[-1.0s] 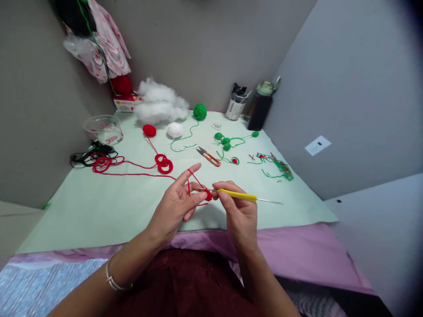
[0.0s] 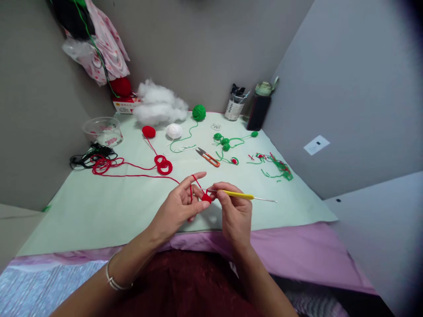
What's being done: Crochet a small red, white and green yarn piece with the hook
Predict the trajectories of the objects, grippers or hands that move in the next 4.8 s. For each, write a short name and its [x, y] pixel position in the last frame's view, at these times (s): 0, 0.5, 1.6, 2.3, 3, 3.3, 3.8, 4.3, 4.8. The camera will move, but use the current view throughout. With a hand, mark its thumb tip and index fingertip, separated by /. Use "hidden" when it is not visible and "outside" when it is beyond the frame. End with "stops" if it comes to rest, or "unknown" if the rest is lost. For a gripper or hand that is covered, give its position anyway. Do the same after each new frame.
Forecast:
yellow-handled crochet hook: [238, 195] [234, 196] [241, 193] [242, 188] [220, 196] [221, 194] [220, 202] [220, 199] [227, 205]
small red crochet piece: [207, 199] [208, 198] [221, 209] [228, 205] [206, 221] [214, 218] [217, 232] [215, 227] [226, 235]
white yarn strand: hidden hidden [175, 145] [173, 134] [165, 103] [167, 142] [194, 174] [206, 180] [212, 187]
left hand: [213, 204]/[207, 173] [210, 199]/[197, 167] [183, 145]/[181, 140] unknown
right hand: [217, 190]/[212, 187] [213, 191]/[207, 191] [229, 195]/[223, 198] [231, 188]/[223, 180] [206, 203]/[199, 206] [212, 199]/[205, 203] [214, 208]/[203, 212] [212, 204]/[203, 211] [221, 211]/[212, 217]

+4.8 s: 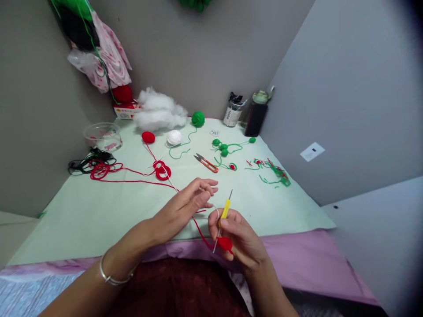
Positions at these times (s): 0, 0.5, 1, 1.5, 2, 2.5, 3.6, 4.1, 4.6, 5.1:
yellow-handled crochet hook: [225, 212] [224, 208] [247, 209] [241, 239] [244, 251] [245, 216] [236, 236] [245, 212] [245, 202] [249, 201]
small red crochet piece: [224, 243] [214, 239] [220, 226] [208, 214] [215, 220] [211, 213] [209, 209] [209, 212] [204, 206] [206, 210]
white yarn strand: [210, 194] [210, 196] [197, 191] [199, 193] [211, 196] [201, 194] [198, 189] [204, 196] stops
left hand: [212, 191]/[216, 199] [214, 199]/[222, 200] [206, 195]/[209, 187] [210, 204]/[210, 186] [220, 213]/[220, 191] [214, 206]/[215, 187] [214, 207]/[210, 183] [215, 210]/[214, 193] [210, 206]/[211, 192] [208, 204]/[212, 197]
right hand: [219, 218]/[210, 224] [214, 217]/[205, 217] [228, 210]/[222, 212] [216, 213]/[208, 206] [218, 218]/[217, 216] [221, 210]/[220, 206] [217, 211]/[209, 205] [224, 205]/[215, 203] [230, 200]/[222, 202] [235, 199]/[227, 203]

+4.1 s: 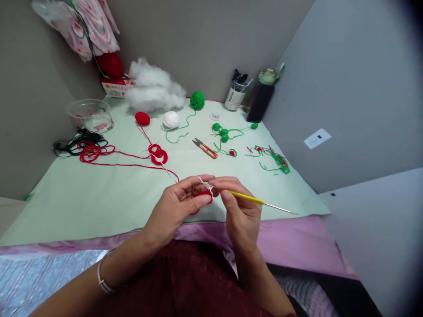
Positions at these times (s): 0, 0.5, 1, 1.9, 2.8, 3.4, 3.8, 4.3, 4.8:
yellow-handled crochet hook: [247, 197] [247, 187] [251, 186] [257, 215] [262, 196] [261, 221] [262, 225] [263, 221] [244, 249]
left hand: [214, 194]/[213, 177] [208, 190]/[210, 176] [207, 188]/[210, 181] [208, 191]/[209, 180] [209, 190]/[212, 181] [206, 188]/[206, 180] [209, 192]/[208, 179] [207, 187]/[207, 178] [210, 191]/[208, 177]
right hand: [224, 189]/[214, 187] [230, 184]/[222, 186] [236, 184]/[227, 188] [227, 200]/[215, 200] [239, 193]/[228, 195] [226, 206]/[214, 203] [228, 205]/[217, 201] [229, 205]/[216, 204] [216, 212]/[208, 201]

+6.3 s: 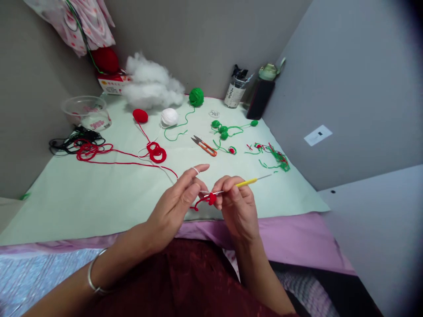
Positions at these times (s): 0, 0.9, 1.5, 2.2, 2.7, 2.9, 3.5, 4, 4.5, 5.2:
yellow-handled crochet hook: [243, 183] [222, 187] [225, 184] [230, 183] [247, 200] [248, 209] [235, 239] [254, 191] [250, 195] [250, 203]
small red crochet piece: [210, 199] [198, 207] [208, 202] [211, 202] [206, 199] [207, 196] [206, 199] [205, 201] [206, 202] [203, 197]
white yarn strand: [196, 171] [199, 177] [189, 176] [191, 184] [196, 182] [189, 183] [197, 180] stops
left hand: [202, 181]/[210, 169] [202, 185]/[212, 181] [199, 184]/[203, 178] [202, 195]/[211, 180] [198, 194]/[215, 181] [198, 192]/[208, 173] [213, 195]/[212, 174] [207, 195]/[208, 175] [208, 196]/[210, 177] [209, 192]/[211, 175]
right hand: [231, 184]/[225, 189] [207, 196]/[203, 211] [215, 189]/[209, 202] [219, 185]/[211, 194] [219, 195]/[208, 197] [220, 197]/[209, 196] [211, 207]/[207, 200] [233, 190]/[225, 194] [226, 193]/[217, 196] [223, 193]/[215, 190]

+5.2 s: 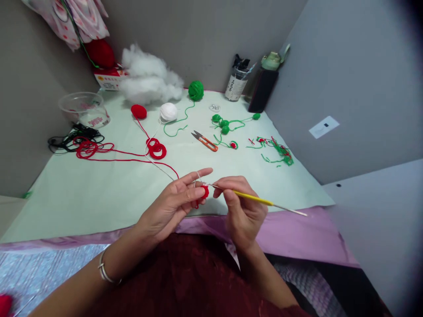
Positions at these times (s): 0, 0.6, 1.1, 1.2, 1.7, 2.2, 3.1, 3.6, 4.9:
yellow-handled crochet hook: [252, 198] [250, 201] [252, 194] [253, 190] [255, 190] [250, 181] [253, 184] [253, 186] [223, 228]
left hand: [209, 188]/[211, 170] [209, 189]/[210, 177] [207, 187]/[207, 178] [208, 186]/[205, 182] [208, 187]/[205, 187] [208, 186]/[207, 190] [208, 186]/[206, 190] [207, 185]/[204, 190] [209, 190]/[206, 167]
right hand: [224, 188]/[215, 185] [221, 191]/[213, 190] [227, 188]/[219, 188] [229, 186]/[221, 187] [231, 184]/[223, 185] [234, 178]/[225, 185] [234, 181]/[224, 186] [231, 183]/[222, 188] [203, 199]/[200, 190]

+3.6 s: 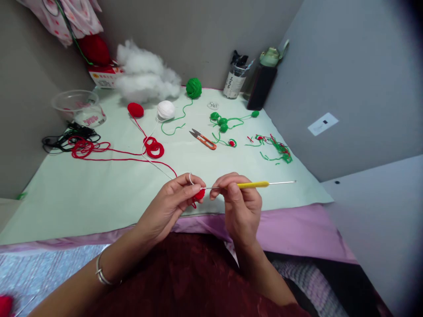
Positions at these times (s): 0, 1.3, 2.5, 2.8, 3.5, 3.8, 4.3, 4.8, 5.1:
yellow-handled crochet hook: [251, 185] [221, 227] [241, 184] [245, 178] [244, 223] [246, 185] [246, 216] [218, 237] [255, 200]
small red crochet piece: [199, 195] [193, 193] [205, 192] [203, 194] [202, 192] [208, 195] [200, 197] [201, 194] [197, 192]
white yarn strand: [190, 179] [192, 173] [191, 170] [191, 171] [192, 172] [197, 174] [195, 178] [191, 172] [192, 177]
left hand: [205, 184]/[202, 189] [207, 189]/[204, 166] [207, 192]/[205, 164] [205, 188]/[206, 167] [207, 190]/[206, 169] [211, 203]/[213, 172] [197, 192]/[213, 178] [206, 192]/[205, 168] [203, 188]/[205, 172]
right hand: [229, 182]/[220, 187] [201, 198]/[198, 189] [219, 183]/[214, 183] [229, 179]/[220, 185] [213, 203]/[203, 197] [227, 187]/[217, 192] [215, 203]/[203, 201] [203, 205]/[194, 196] [226, 192]/[215, 189]

